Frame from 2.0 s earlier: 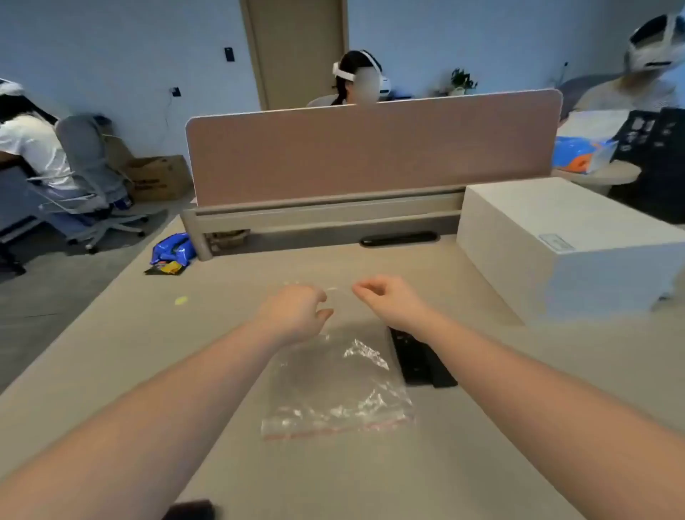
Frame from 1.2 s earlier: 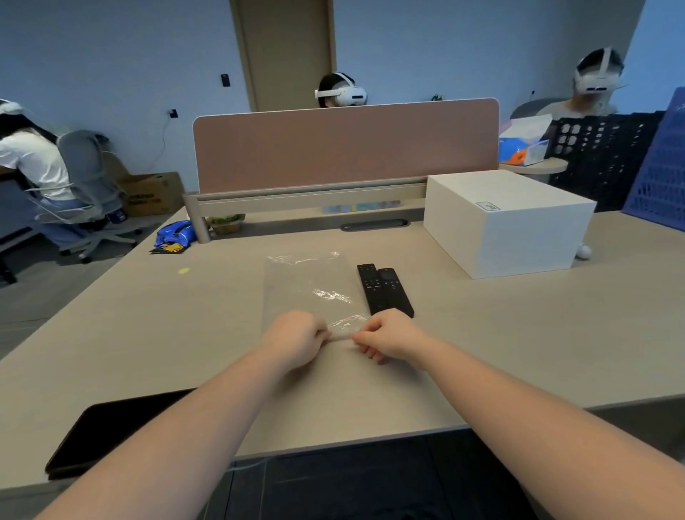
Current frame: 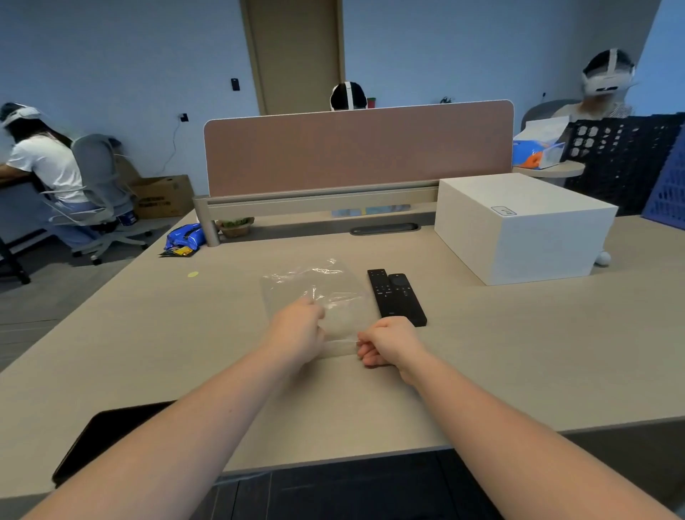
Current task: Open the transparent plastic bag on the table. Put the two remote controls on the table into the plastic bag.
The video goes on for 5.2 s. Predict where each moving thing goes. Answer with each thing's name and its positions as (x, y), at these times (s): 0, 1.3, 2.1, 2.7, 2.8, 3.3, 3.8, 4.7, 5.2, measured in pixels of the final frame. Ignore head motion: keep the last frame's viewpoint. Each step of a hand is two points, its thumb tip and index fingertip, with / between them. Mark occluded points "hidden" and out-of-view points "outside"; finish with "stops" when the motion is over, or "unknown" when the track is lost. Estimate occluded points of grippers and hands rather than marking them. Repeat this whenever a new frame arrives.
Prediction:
transparent zip plastic bag: (321, 307) (315, 306) (318, 298) (301, 281) (299, 284) (330, 289) (330, 294) (339, 298) (337, 299)
black remote control with square ends: (382, 293) (382, 295) (361, 249) (358, 313) (357, 317) (340, 307) (310, 288) stops
left hand: (317, 321)/(321, 315) (291, 309)/(306, 298) (308, 305)/(318, 288) (310, 288)/(321, 271) (306, 288)/(317, 271) (326, 296)/(343, 281) (324, 305)/(339, 294) stops
right hand: (362, 339)/(360, 345) (375, 313)/(397, 319) (382, 267)/(395, 287) (368, 322)/(395, 341) (368, 326)/(392, 341) (332, 311)/(351, 327) (325, 325)/(330, 327) (409, 315)/(420, 307) (420, 311)/(420, 309)

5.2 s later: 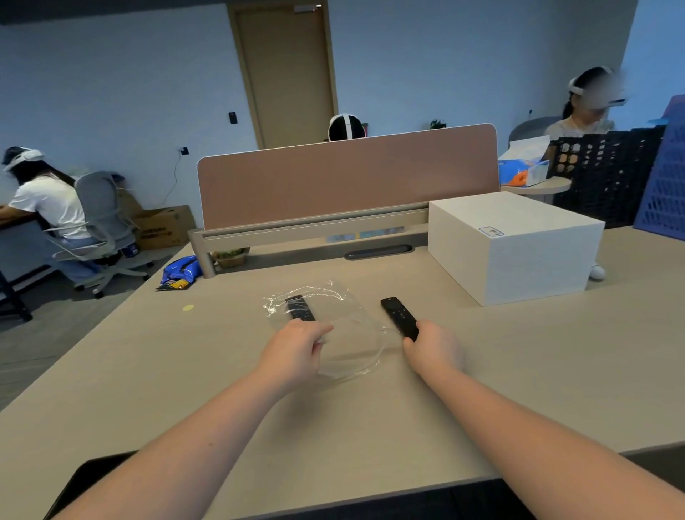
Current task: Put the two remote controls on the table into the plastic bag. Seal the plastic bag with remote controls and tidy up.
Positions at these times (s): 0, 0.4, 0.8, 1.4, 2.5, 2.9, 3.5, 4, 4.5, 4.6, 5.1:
black remote control with rounded ends: (401, 318) (384, 287) (365, 337) (341, 338) (323, 318) stops
left hand: (318, 338)/(331, 322) (309, 346)/(325, 323) (306, 348)/(326, 310) (305, 343)/(326, 298) (301, 348)/(324, 315) (315, 380)/(319, 359) (280, 388)/(277, 394) (285, 386)/(278, 395) (268, 411)/(277, 397) (268, 414)/(277, 398) (280, 378)/(275, 388)
right hand: (414, 337)/(415, 334) (398, 305)/(399, 290) (388, 348)/(384, 339) (349, 348)/(357, 344) (361, 346)/(351, 348) (412, 350)/(383, 336) (359, 377)/(348, 357) (320, 382)/(330, 392) (315, 389)/(323, 389) (314, 391)/(322, 390) (321, 375)/(318, 379)

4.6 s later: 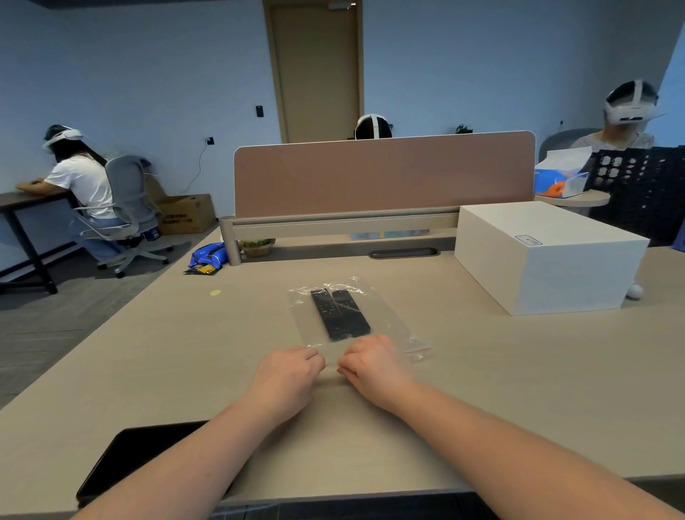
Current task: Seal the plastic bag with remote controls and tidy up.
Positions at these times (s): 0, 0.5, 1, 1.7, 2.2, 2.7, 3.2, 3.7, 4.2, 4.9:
transparent zip plastic bag: (352, 326) (351, 325) (350, 326) (348, 326) (350, 327) (352, 333) (354, 329) (399, 304) (429, 285) (434, 289)
black remote control with square ends: (330, 315) (330, 315) (330, 315) (330, 315) (330, 315) (330, 315) (333, 314) (383, 290) (417, 272) (424, 274)
black remote control with rounded ends: (352, 313) (352, 313) (352, 313) (352, 313) (352, 313) (352, 313) (354, 314) (401, 292) (433, 276) (441, 277)
left hand: (294, 402)/(305, 388) (311, 368)/(304, 377) (302, 393)/(301, 383) (300, 391)/(295, 385) (303, 397)/(297, 391) (317, 347)/(310, 349) (349, 341)/(330, 317) (394, 313)/(380, 294) (427, 294)/(414, 277) (420, 296)/(409, 291)
right hand: (341, 384)/(348, 384) (348, 369)/(346, 373) (361, 365)/(355, 374) (421, 352)/(417, 364) (440, 379)/(433, 368) (448, 344)/(427, 330) (395, 334)/(395, 313) (448, 307)/(439, 294) (480, 291)/(473, 285) (493, 299)/(484, 294)

